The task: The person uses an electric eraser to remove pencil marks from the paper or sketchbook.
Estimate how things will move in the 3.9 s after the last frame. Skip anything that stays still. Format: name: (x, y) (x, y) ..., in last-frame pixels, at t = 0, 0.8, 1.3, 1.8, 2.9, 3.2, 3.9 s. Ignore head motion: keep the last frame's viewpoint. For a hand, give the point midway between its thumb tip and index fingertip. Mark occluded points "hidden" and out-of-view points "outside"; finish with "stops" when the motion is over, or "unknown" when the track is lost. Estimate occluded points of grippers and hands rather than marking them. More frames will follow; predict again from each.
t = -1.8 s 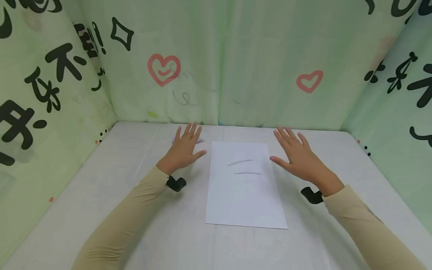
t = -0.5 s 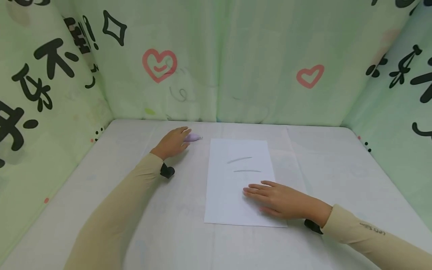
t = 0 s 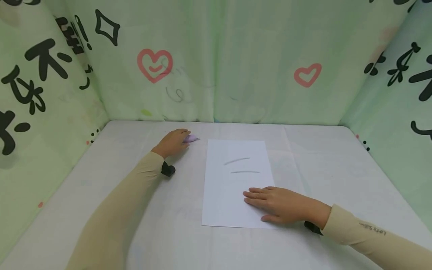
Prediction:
purple electric eraser: (188, 139) (188, 139) (190, 138) (194, 137) (201, 147) (203, 149) (208, 151)
left hand: (196, 138) (194, 140) (195, 137) (200, 137) (206, 148) (206, 150) (209, 152)
right hand: (258, 206) (258, 207) (260, 207) (266, 203) stops

